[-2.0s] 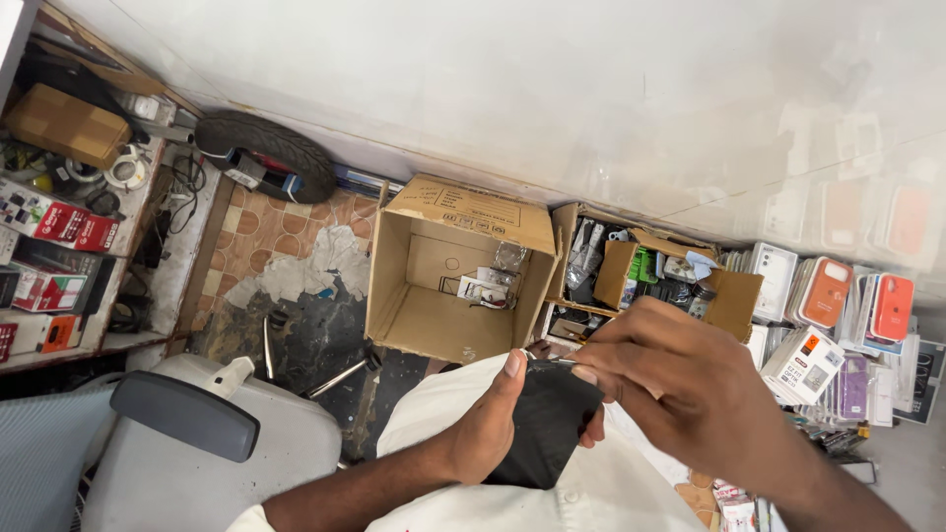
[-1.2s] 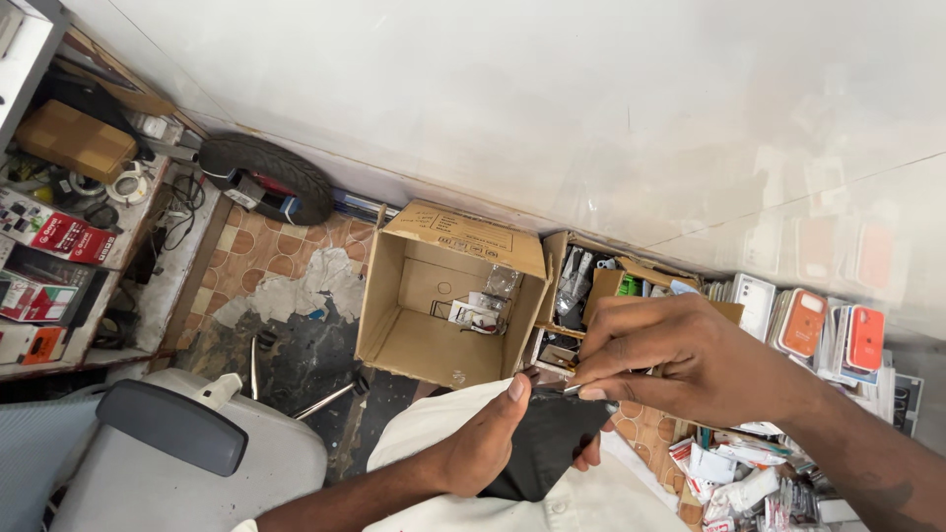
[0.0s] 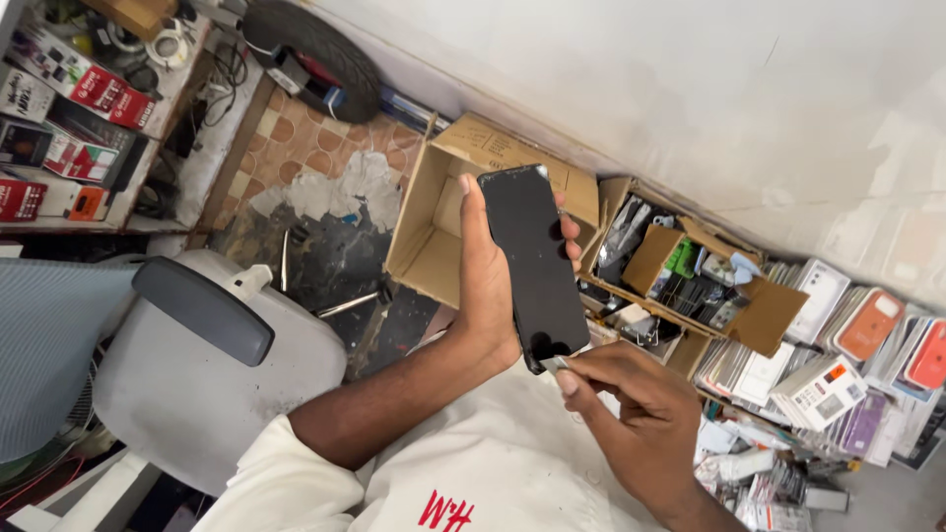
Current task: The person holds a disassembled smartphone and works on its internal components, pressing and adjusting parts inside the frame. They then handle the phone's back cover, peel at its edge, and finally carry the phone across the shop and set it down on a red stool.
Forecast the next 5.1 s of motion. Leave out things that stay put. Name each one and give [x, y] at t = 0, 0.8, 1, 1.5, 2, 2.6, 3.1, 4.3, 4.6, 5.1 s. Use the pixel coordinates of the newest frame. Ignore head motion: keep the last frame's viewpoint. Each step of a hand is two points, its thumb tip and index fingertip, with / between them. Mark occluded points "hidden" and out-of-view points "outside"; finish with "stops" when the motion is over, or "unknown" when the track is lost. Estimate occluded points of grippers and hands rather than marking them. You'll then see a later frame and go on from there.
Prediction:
black smartphone with cracked screen: [534, 266] [527, 261] [527, 261] [527, 260] [539, 272] [542, 273] [541, 272] [535, 261] [522, 244] [515, 243]
thin metal pry blade: [554, 365] [547, 376] [544, 377] [546, 381] [555, 389] [548, 383] [547, 382] [547, 360] [552, 331] [547, 328]
left hand: [459, 178]/[555, 203] [451, 181]/[549, 201] [452, 180]/[549, 200] [452, 179]/[551, 199] [462, 174]/[561, 208] [468, 175]/[562, 211] [473, 173]/[563, 212] [481, 176]/[544, 208] [463, 166]/[522, 192] [452, 170]/[514, 193]
right hand: [567, 382]/[567, 361] [559, 392]/[563, 373] [558, 394]/[563, 376] [551, 397]/[558, 381] [564, 400]/[576, 386] [561, 395]/[570, 376] [559, 394]/[566, 375] [555, 377]/[561, 360] [546, 357]/[552, 343] [544, 349]/[555, 340]

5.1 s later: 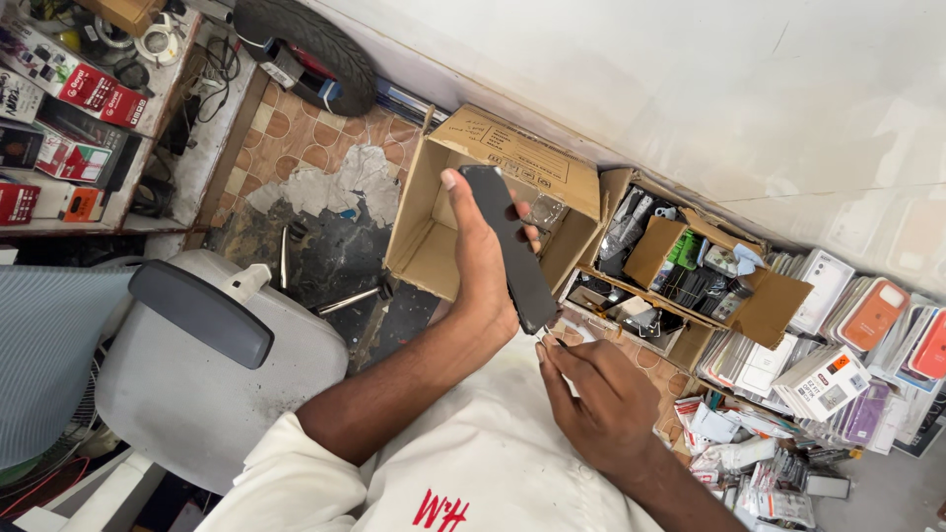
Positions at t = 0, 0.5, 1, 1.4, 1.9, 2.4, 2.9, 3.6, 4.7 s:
black smartphone with cracked screen: [511, 248] [521, 248] [498, 245] [494, 242] [492, 240] [484, 232] [515, 244] [494, 248] [491, 253]
thin metal pry blade: [545, 335] [539, 339] [540, 332] [539, 325] [531, 325] [540, 302] [524, 334] [520, 342] [534, 331]
left hand: [445, 176]/[510, 197] [466, 169]/[526, 195] [418, 186]/[492, 194] [413, 188]/[486, 193] [418, 181]/[488, 189] [401, 189]/[471, 191] [448, 166]/[523, 185] [424, 186]/[497, 193] [408, 211]/[487, 199]
right hand: [543, 357]/[553, 348] [541, 357]/[545, 342] [540, 345]/[551, 343] [541, 334]/[550, 332] [534, 342]/[542, 328] [543, 312]/[553, 306] [535, 349]/[536, 333] [527, 359]/[536, 348] [540, 344]/[550, 334]

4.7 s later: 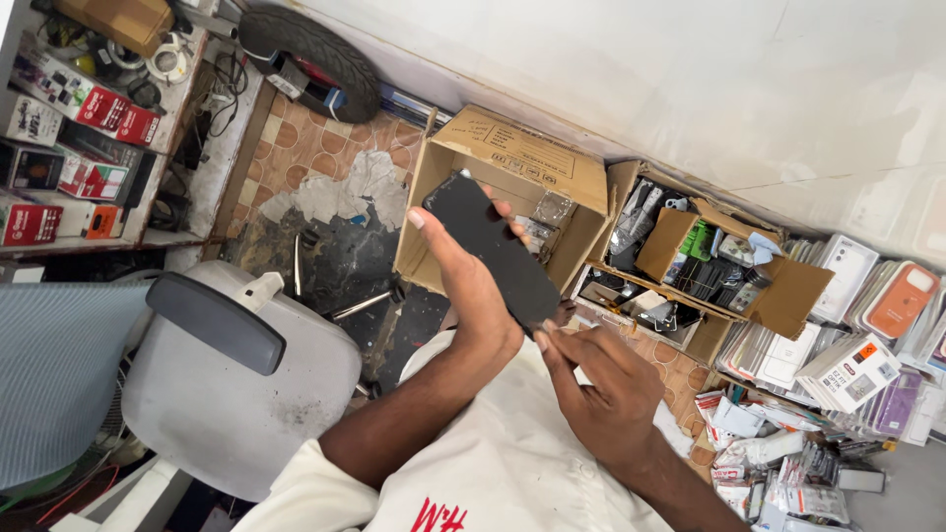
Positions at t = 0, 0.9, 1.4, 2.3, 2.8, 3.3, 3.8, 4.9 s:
black smartphone with cracked screen: [494, 251] [496, 255] [502, 254] [485, 243] [483, 236] [483, 227] stops
thin metal pry blade: [540, 328] [544, 349] [538, 355] [551, 331] [555, 324] [549, 316] [555, 306] [556, 297]
left hand: [409, 212]/[488, 197] [409, 198]/[495, 198] [423, 197]/[506, 192] [384, 210]/[471, 188] [393, 220]/[465, 173] [406, 219]/[451, 149] [410, 219]/[453, 161] [408, 216]/[444, 156]
right hand: [546, 341]/[556, 331] [552, 375]/[551, 352] [559, 375]/[550, 353] [556, 341]/[568, 343] [562, 331]/[571, 331] [557, 325]/[559, 310] [559, 322]/[566, 303] [560, 309]/[568, 293]

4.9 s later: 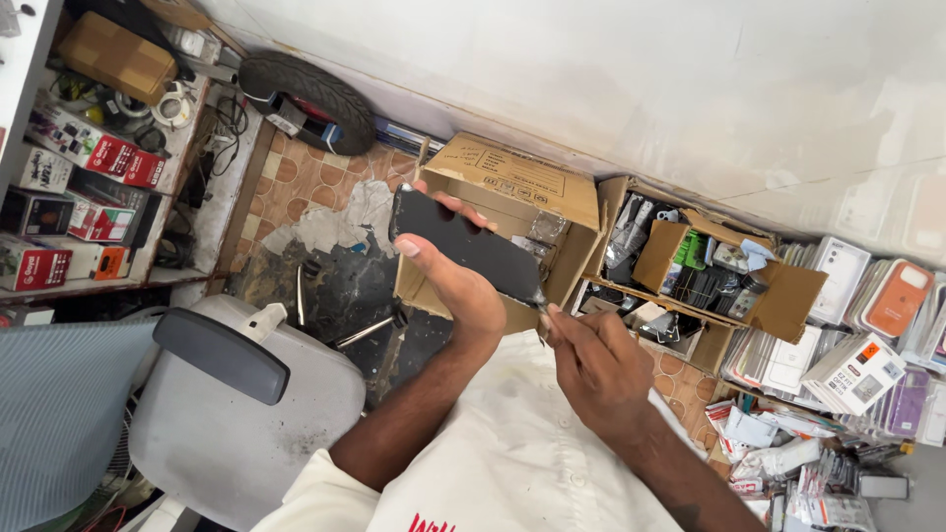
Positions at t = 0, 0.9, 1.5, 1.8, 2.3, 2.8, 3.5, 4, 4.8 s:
black smartphone with cracked screen: [467, 245] [471, 238] [469, 237] [479, 239] [481, 236] [523, 305] [586, 397] [591, 406] [597, 404]
thin metal pry blade: [542, 313] [530, 313] [539, 292] [534, 311] [532, 299] [572, 318] [631, 348] [645, 378] [636, 366]
left hand: [395, 243]/[429, 185] [405, 222]/[444, 169] [391, 233]/[424, 176] [420, 222]/[453, 172] [422, 227]/[452, 176] [548, 405]/[456, 285] [610, 378]/[628, 315] [613, 383]/[620, 342] [616, 361]/[625, 334]
right hand: [548, 324]/[554, 309] [537, 326]/[540, 311] [547, 301]/[555, 293] [541, 326]/[544, 308] [535, 310]/[541, 301] [620, 281]/[593, 280] [624, 371]/[627, 339] [637, 401]/[640, 376] [630, 375]/[645, 364]

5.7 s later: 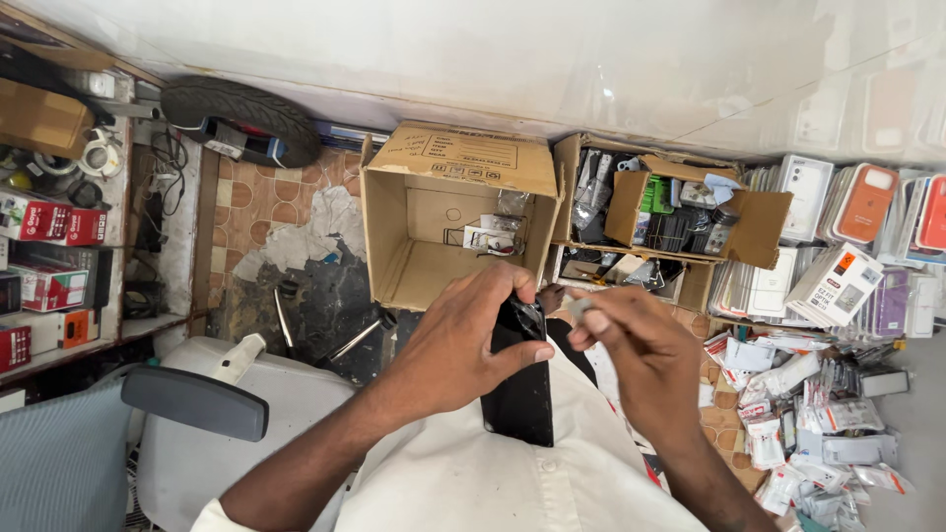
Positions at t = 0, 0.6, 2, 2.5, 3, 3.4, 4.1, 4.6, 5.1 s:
black smartphone with cracked screen: [519, 372] [516, 379] [512, 372] [509, 372] [500, 368] [490, 363] [484, 362] [472, 355] [464, 359]
thin metal pry blade: [581, 309] [541, 335] [527, 320] [526, 327] [521, 356] [525, 384] [534, 407] [536, 377] [529, 347]
left hand: [545, 356]/[523, 297] [536, 321]/[511, 301] [515, 296]/[499, 291] [507, 296]/[497, 294] [489, 291]/[483, 290] [469, 287]/[465, 288] [439, 294]/[439, 293] [405, 296]/[398, 297] [412, 293]/[398, 304]
right hand: [598, 320]/[585, 300] [556, 362]/[554, 329] [546, 347]/[537, 320] [546, 358]/[533, 325] [538, 385]/[528, 361] [542, 412]/[528, 387] [561, 438]/[536, 400] [557, 390]/[539, 368] [543, 356]/[528, 352]

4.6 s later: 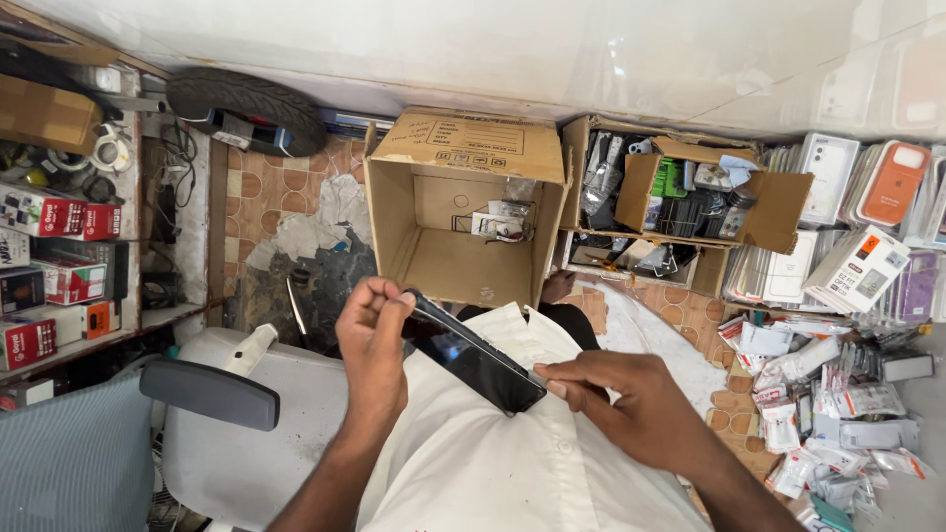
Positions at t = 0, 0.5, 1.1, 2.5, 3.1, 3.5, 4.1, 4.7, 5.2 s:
black smartphone with cracked screen: [473, 355] [466, 357] [469, 374] [511, 312] [516, 243] [514, 235] [530, 220] [530, 215] [523, 211]
thin metal pry blade: [537, 378] [531, 346] [530, 389] hidden hidden hidden hidden hidden hidden
left hand: [405, 296]/[398, 298] [413, 292]/[399, 303] [410, 317]/[406, 318] [468, 288]/[469, 263] [476, 204]/[433, 167] [460, 198]/[430, 192] [468, 216]/[451, 228] [485, 232]/[478, 239] [462, 228]/[476, 236]
right hand: [558, 391]/[540, 369] [545, 355]/[531, 350] [553, 402]/[535, 383] [526, 317]/[536, 294] [544, 237]/[553, 226] [547, 223]/[556, 217] [551, 210]/[557, 208] [577, 200]/[579, 199] [583, 191]/[581, 206]

